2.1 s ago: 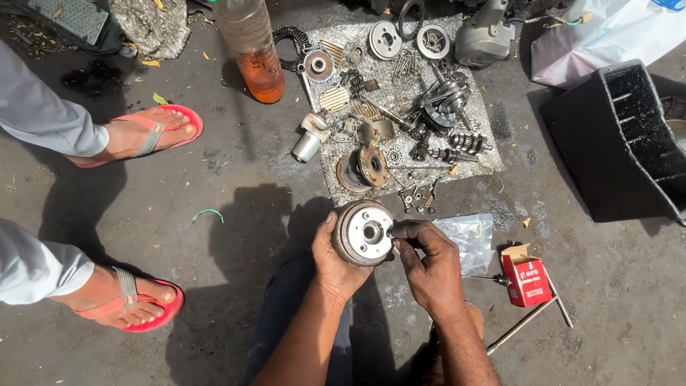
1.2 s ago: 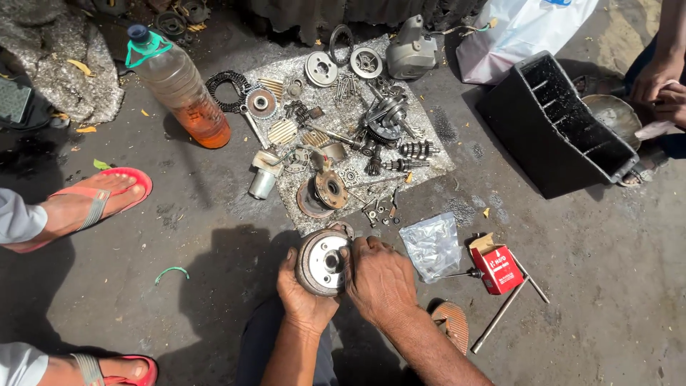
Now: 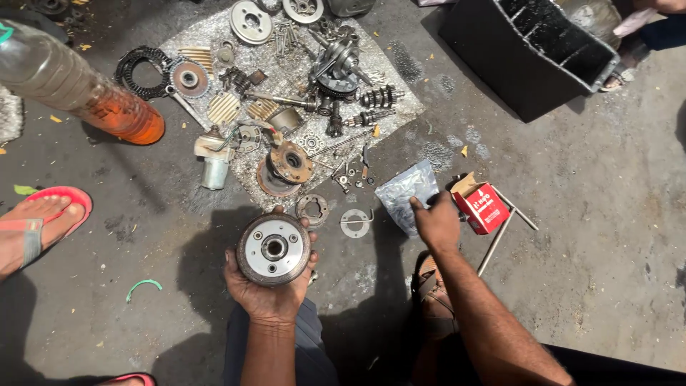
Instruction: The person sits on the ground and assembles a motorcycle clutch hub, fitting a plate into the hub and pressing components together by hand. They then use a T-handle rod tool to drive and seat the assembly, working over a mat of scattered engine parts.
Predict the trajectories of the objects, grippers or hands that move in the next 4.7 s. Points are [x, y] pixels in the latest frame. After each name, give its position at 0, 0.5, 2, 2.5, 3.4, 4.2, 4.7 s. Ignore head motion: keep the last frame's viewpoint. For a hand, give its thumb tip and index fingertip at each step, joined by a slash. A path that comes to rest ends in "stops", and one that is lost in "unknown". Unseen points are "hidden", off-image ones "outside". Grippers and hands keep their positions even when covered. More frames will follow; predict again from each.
round metal clutch hub: [273, 249] [276, 252] [270, 261] [270, 263] [280, 260] [279, 258] [269, 258]
small clear plastic bag: [407, 196] [443, 173] [348, 161] [345, 176] stops
small dark bolt: [293, 238] [296, 243] [294, 253] hidden hidden hidden hidden
small dark bolt: hidden hidden [351, 191] [274, 280] [279, 285] [267, 290] [267, 289]
left hand: [223, 254]/[279, 211] [224, 256]/[280, 215] [216, 257]/[272, 222] [222, 262]/[266, 232] [236, 255]/[276, 234] [235, 254]/[277, 235] [232, 253]/[273, 231]
right hand: [412, 199]/[435, 202] [460, 186]/[453, 178] [358, 192]/[353, 181] [278, 287]/[279, 276] [287, 293]/[282, 281] [270, 295]/[287, 277] [264, 289]/[282, 274]

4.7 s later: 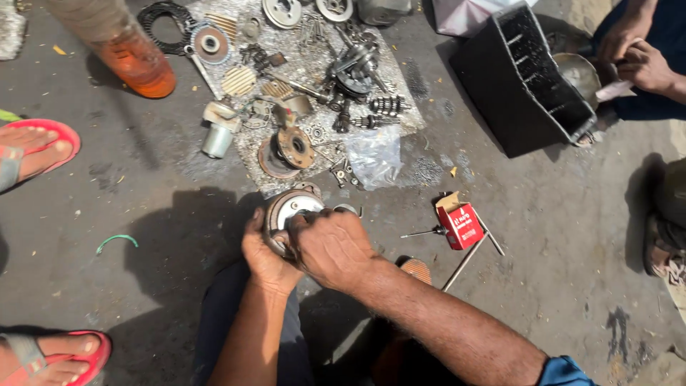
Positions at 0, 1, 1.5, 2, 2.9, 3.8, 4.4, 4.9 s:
round metal clutch hub: [293, 220] [293, 225] [332, 259] [378, 326] [381, 318] [372, 308] [372, 308] [383, 322]
L-shaped hex key: hidden [335, 217] [444, 248] [400, 350] [420, 367] [421, 334] [402, 336] [392, 367]
small dark bolt: hidden [316, 221] [358, 251] hidden hidden hidden hidden hidden
small dark bolt: [295, 243] [292, 243] [331, 275] [381, 340] hidden [386, 325] [379, 321] [383, 336]
left hand: [259, 209]/[299, 196] [243, 211]/[301, 189] [285, 245]/[340, 231] [331, 296]/[392, 294] [343, 285]/[394, 285] [338, 286]/[385, 283] [335, 280]/[382, 277] [355, 281]/[401, 297]
right hand: [290, 244]/[307, 234] [355, 228]/[353, 223] [448, 256]/[440, 242] [443, 368]/[410, 342] outside/[395, 364] [419, 323]/[420, 314] [415, 353]/[420, 313] outside/[422, 380]

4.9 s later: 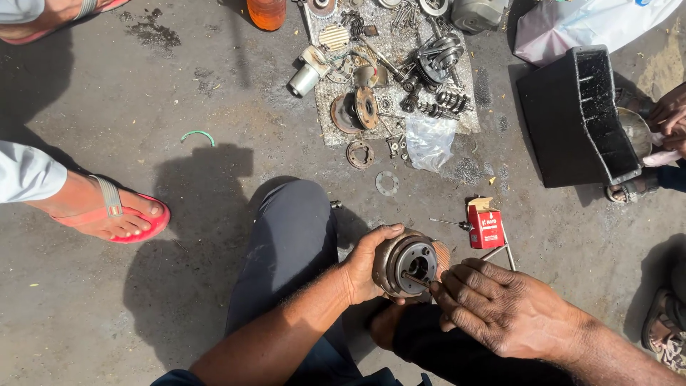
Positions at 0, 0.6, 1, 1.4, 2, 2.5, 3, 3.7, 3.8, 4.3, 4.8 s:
round metal clutch hub: [407, 264] [403, 248] [407, 248] [413, 256] [409, 254] [402, 243] [390, 226] [360, 215] [365, 220] [392, 235] [398, 245]
L-shaped hex key: [420, 282] [438, 270] [433, 261] [431, 269] [437, 272] [437, 258] [451, 249] [436, 236] [433, 233] [420, 222] [428, 230]
small dark bolt: [404, 274] [407, 259] [411, 257] [414, 265] [412, 262] [411, 256] [390, 238] [356, 228] [362, 233] hidden hidden
left hand: [396, 223]/[426, 250] [386, 213]/[416, 232] [387, 215]/[420, 231] [397, 216]/[431, 244] [396, 217]/[428, 244] [386, 209]/[415, 223] [366, 195]/[404, 207] [322, 192]/[368, 192] [329, 194]/[372, 195] [370, 202]/[406, 214] [380, 207]/[415, 226]
right hand: [464, 321]/[445, 293] [454, 289]/[468, 258] [446, 272]/[469, 294] [458, 306]/[463, 277] [468, 287]/[463, 256] [449, 264]/[452, 261] [448, 262]/[448, 245] [361, 280]/[360, 266] [365, 276]/[369, 263] [427, 231]/[424, 227] [442, 242]/[443, 224]

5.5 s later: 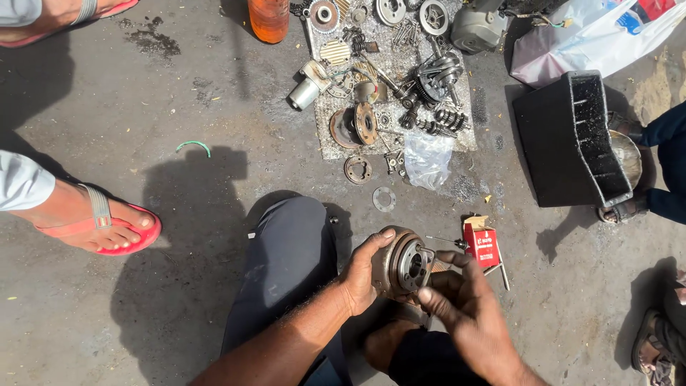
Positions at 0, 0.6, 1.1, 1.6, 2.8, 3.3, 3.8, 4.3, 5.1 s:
round metal clutch hub: [400, 263] [398, 259] [399, 266] [398, 259] [396, 271] [386, 251] [388, 262] [389, 265] [387, 255]
L-shaped hex key: [430, 263] [429, 270] [434, 260] [424, 256] [420, 255] [412, 241] [413, 262] [429, 251] [411, 250]
left hand: [386, 231]/[410, 244] [386, 230]/[411, 243] [395, 238]/[413, 261] [391, 234]/[408, 244] [386, 233]/[411, 254] [363, 223]/[394, 233] [372, 231]/[401, 251] [379, 238]/[404, 256] [367, 229]/[397, 243]
right hand: [428, 286]/[435, 259] [441, 300]/[449, 239] [462, 262]/[434, 233] [409, 317]/[432, 247] [447, 265]/[405, 237] [419, 297]/[422, 251] [440, 297]/[413, 271] [435, 223]/[443, 206] [422, 293]/[405, 258]

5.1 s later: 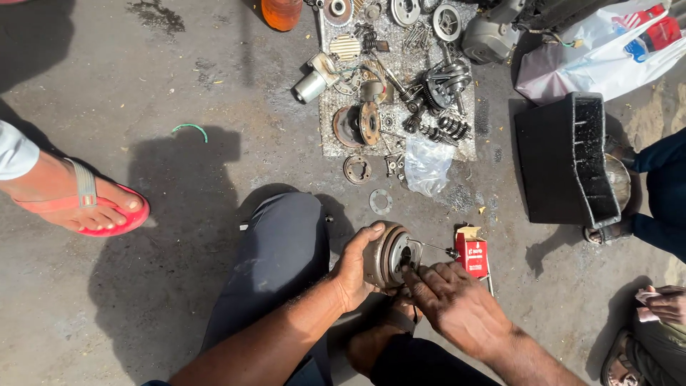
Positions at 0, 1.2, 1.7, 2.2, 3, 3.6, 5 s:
L-shaped hex key: [419, 253] [415, 250] [427, 252] [409, 243] [433, 243] [456, 263] [424, 277]
left hand: [376, 227]/[403, 245] [373, 225]/[401, 244] [374, 226]/[402, 246] [370, 224]/[394, 236] [393, 231]/[416, 257] [383, 224]/[415, 242] [389, 228]/[416, 253]
right hand: [425, 297]/[413, 261] [412, 291]/[408, 265] [432, 245]/[438, 234] [400, 300]/[403, 263] [432, 261]/[437, 256] [443, 279]/[442, 271] [445, 299]/[433, 272]

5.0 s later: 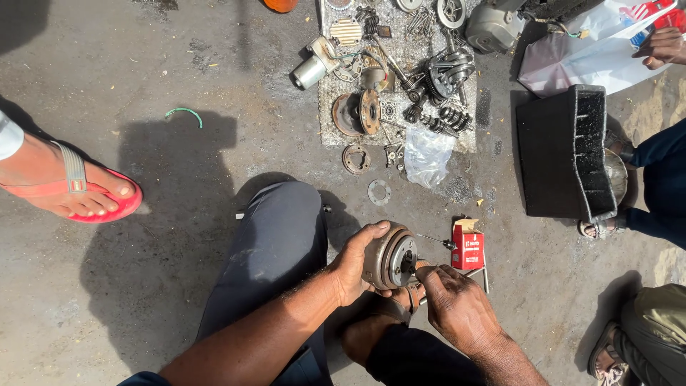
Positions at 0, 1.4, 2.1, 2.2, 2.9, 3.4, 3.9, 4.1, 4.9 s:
round metal clutch hub: [390, 256] [390, 256] [383, 250] [386, 247] [384, 251] [385, 256] [376, 237] [378, 243] [371, 235]
L-shaped hex key: [416, 271] [425, 279] [435, 269] [432, 266] [432, 273] [433, 285] [425, 253] [433, 265] [418, 249]
left hand: [382, 223]/[408, 247] [378, 221]/[409, 245] [370, 218]/[402, 234] [371, 218]/[402, 233] [375, 224]/[398, 238] [373, 216]/[405, 237] [358, 207]/[390, 223] [357, 205]/[393, 221] [355, 220]/[376, 221]
right hand: [436, 294]/[425, 267] [458, 310]/[438, 270] [443, 288]/[451, 262] [444, 291]/[449, 269] [455, 259]/[453, 282] [450, 297]/[462, 268] [438, 283]/[455, 269] [444, 301]/[454, 252] [444, 246]/[441, 259]

